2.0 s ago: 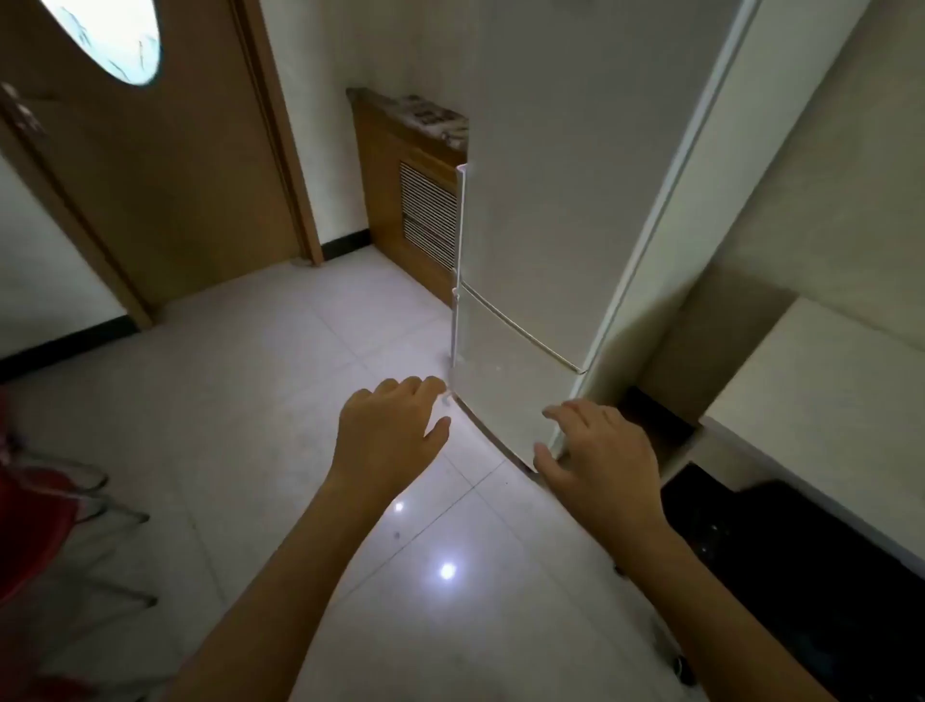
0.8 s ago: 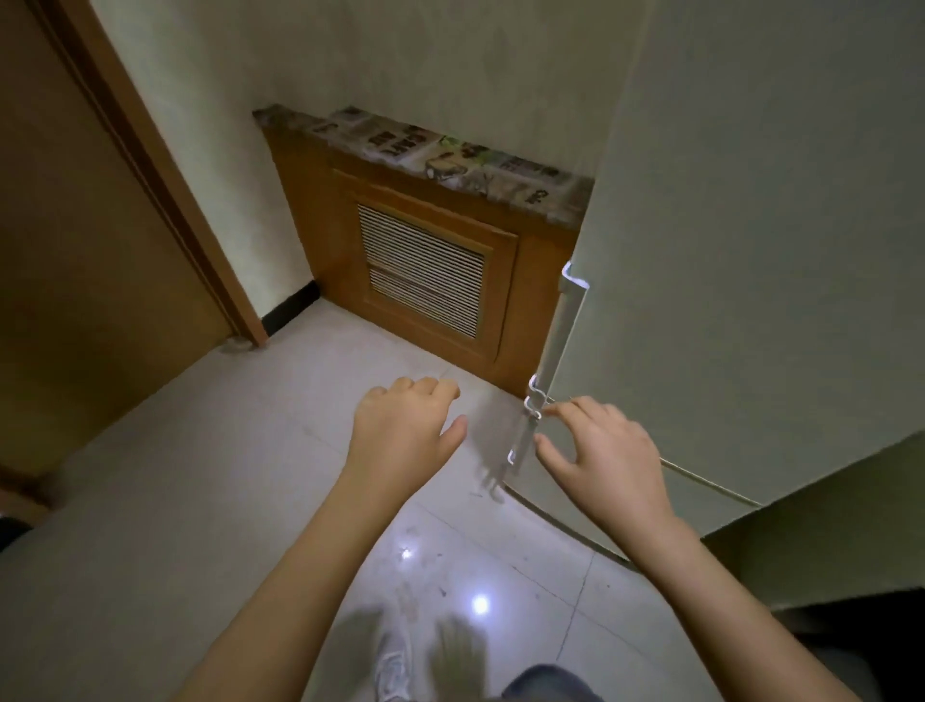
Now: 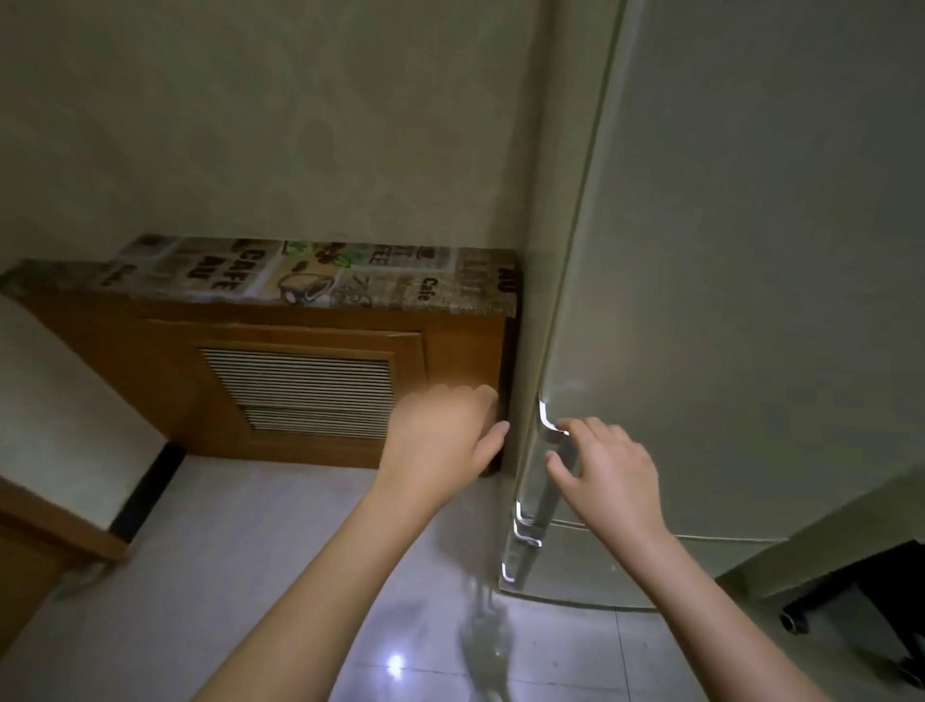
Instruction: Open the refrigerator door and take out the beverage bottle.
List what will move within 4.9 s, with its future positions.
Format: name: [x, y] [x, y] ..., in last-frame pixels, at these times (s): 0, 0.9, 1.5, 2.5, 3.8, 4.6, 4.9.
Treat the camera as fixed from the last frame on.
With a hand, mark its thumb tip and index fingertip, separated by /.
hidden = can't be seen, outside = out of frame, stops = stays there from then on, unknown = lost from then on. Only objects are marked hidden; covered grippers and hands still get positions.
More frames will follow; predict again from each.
grey upper refrigerator door: [744, 261] [828, 238] outside outside outside outside outside
clear bottle of dark red drink: hidden hidden [656, 267] outside outside hidden hidden
white bottle cap: hidden hidden [699, 215] outside outside hidden hidden
left hand: [504, 419]/[486, 397] [584, 301]/[556, 247] [627, 428]/[628, 331] outside outside outside unknown
right hand: [554, 457]/[563, 437] [544, 426]/[552, 434] [574, 521]/[597, 522] outside unknown

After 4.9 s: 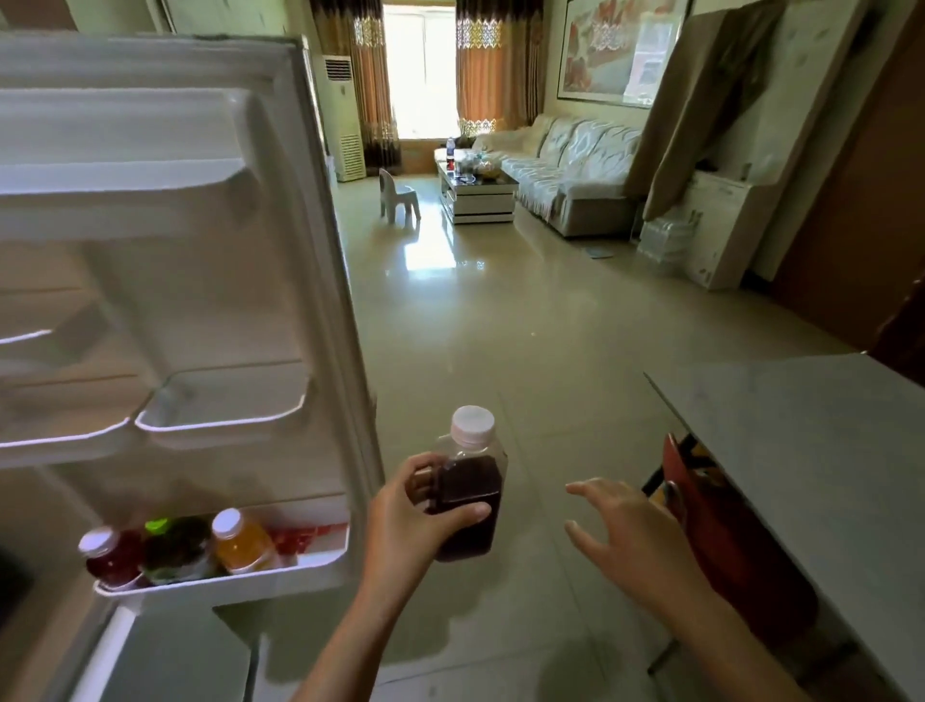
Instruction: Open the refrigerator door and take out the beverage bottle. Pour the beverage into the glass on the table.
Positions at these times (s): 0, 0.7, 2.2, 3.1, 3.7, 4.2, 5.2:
clear bottle of dark red drink: [467, 488] [517, 349] [297, 243] [166, 273] [140, 279] [152, 278] [166, 271]
white bottle cap: [473, 424] [514, 311] [284, 226] [149, 239] [123, 253] [135, 249] [145, 237]
left hand: [485, 518]/[450, 462] [529, 369]/[500, 343] [309, 248]/[284, 242] [182, 276]/[153, 279] [160, 283]/[133, 284] [169, 280]/[143, 288] [180, 280]/[155, 275]
right hand: [565, 520]/[564, 482] [564, 386]/[559, 369] [328, 240]/[320, 239] [153, 244]/[136, 247] [117, 265]/[124, 264] [136, 264]/[133, 263] [153, 250]/[147, 255]

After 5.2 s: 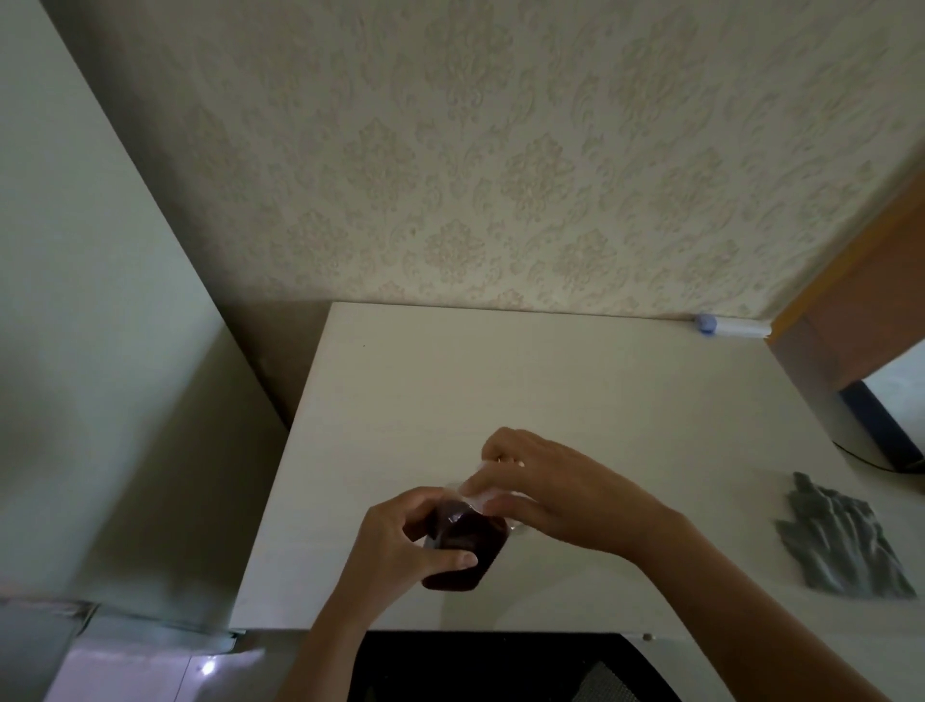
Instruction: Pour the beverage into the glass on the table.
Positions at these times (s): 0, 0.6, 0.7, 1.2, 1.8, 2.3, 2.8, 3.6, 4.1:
clear bottle of dark red drink: [465, 536] [468, 538] [470, 539] [455, 520] [448, 518] [439, 515] [452, 489] [467, 493] [471, 491]
white bottle cap: [491, 482] [511, 494] [513, 493] [566, 509] [571, 540] hidden hidden hidden hidden
left hand: [471, 564]/[463, 506] [479, 568]/[469, 510] [480, 570]/[468, 509] [469, 547]/[447, 498] [466, 544]/[438, 499] [452, 545]/[426, 494] [441, 520]/[438, 469] [452, 531]/[452, 478] [455, 531]/[457, 477]
right hand: [484, 500]/[468, 490] [494, 511]/[480, 454] [491, 504]/[485, 467] [553, 522]/[567, 496] [552, 548]/[564, 501] [509, 532]/[495, 471] [514, 512]/[503, 452] [510, 510]/[505, 451] [509, 507]/[507, 452]

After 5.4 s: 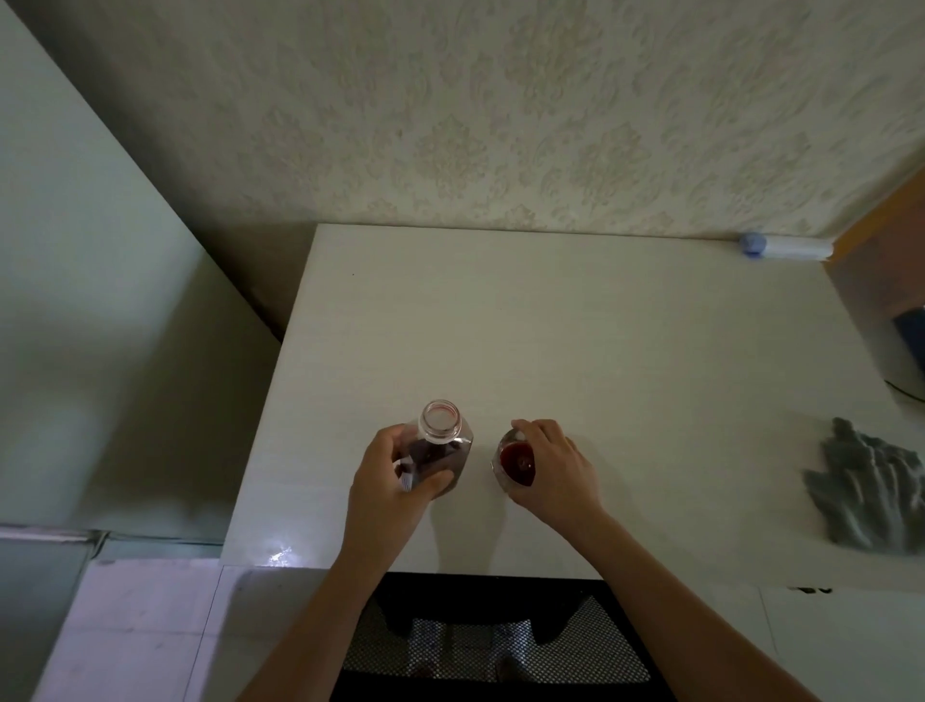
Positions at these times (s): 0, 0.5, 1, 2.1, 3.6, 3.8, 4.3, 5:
clear bottle of dark red drink: [435, 452] [424, 462] [430, 464] [457, 463] [392, 548] [366, 562] [383, 636] outside
white bottle cap: hidden hidden [570, 491] [499, 405] [421, 506] [423, 498] [437, 573] outside
left hand: [447, 479]/[419, 434] [440, 484]/[409, 444] [440, 491]/[414, 448] [469, 487]/[448, 426] [393, 535]/[415, 462] [381, 548]/[397, 465] [407, 640]/[398, 547] outside/[377, 696]
right hand: [498, 474]/[514, 425] [504, 496]/[522, 429] [546, 510]/[576, 440] [488, 430]/[501, 404] [397, 465]/[407, 442] [418, 446]/[404, 433] [425, 522]/[411, 502] outside

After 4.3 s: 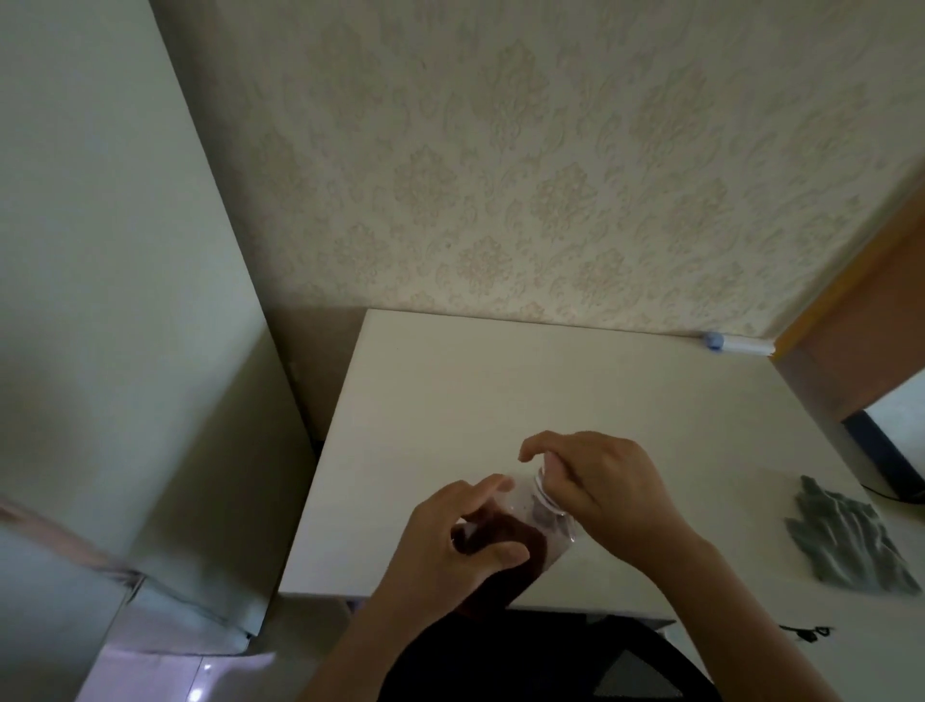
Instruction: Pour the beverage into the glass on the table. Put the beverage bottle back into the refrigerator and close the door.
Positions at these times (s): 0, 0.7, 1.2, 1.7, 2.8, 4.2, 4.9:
clear bottle of dark red drink: [513, 543] [549, 634] outside hidden hidden hidden outside
white bottle cap: [556, 485] [583, 563] outside hidden hidden hidden outside
left hand: [529, 547]/[521, 480] [598, 662]/[515, 581] outside unknown
right hand: [547, 451]/[522, 457] [680, 623]/[657, 572] outside unknown

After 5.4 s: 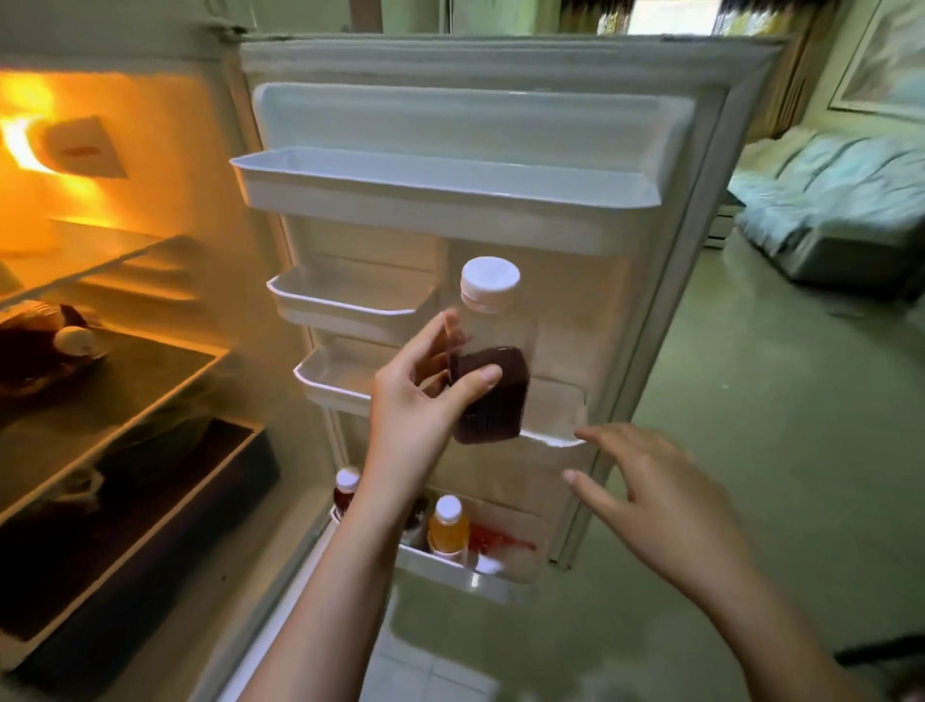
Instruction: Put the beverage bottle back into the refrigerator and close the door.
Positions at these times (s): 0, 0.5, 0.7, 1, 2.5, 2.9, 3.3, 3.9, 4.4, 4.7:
grey upper refrigerator door: [477, 282] [477, 282] [477, 282] [477, 282] [225, 366] [111, 338] [97, 329] [74, 363] stops
clear bottle of dark red drink: [487, 358] [535, 371] [534, 369] [534, 368] [534, 368] hidden hidden hidden hidden hidden
white bottle cap: [490, 282] [545, 316] [541, 317] [538, 315] [538, 315] hidden hidden hidden hidden hidden
left hand: [492, 380]/[453, 313] [531, 382]/[516, 344] [536, 379]/[510, 340] [582, 445]/[578, 426] outside/[17, 630] outside outside outside [386, 513]/[371, 508] [499, 468]/[483, 466]
right hand: [565, 472]/[569, 431] [599, 430]/[606, 396] [603, 429]/[612, 398] [613, 446]/[618, 418] outside outside outside outside [437, 548]/[423, 524] [560, 472]/[537, 463]

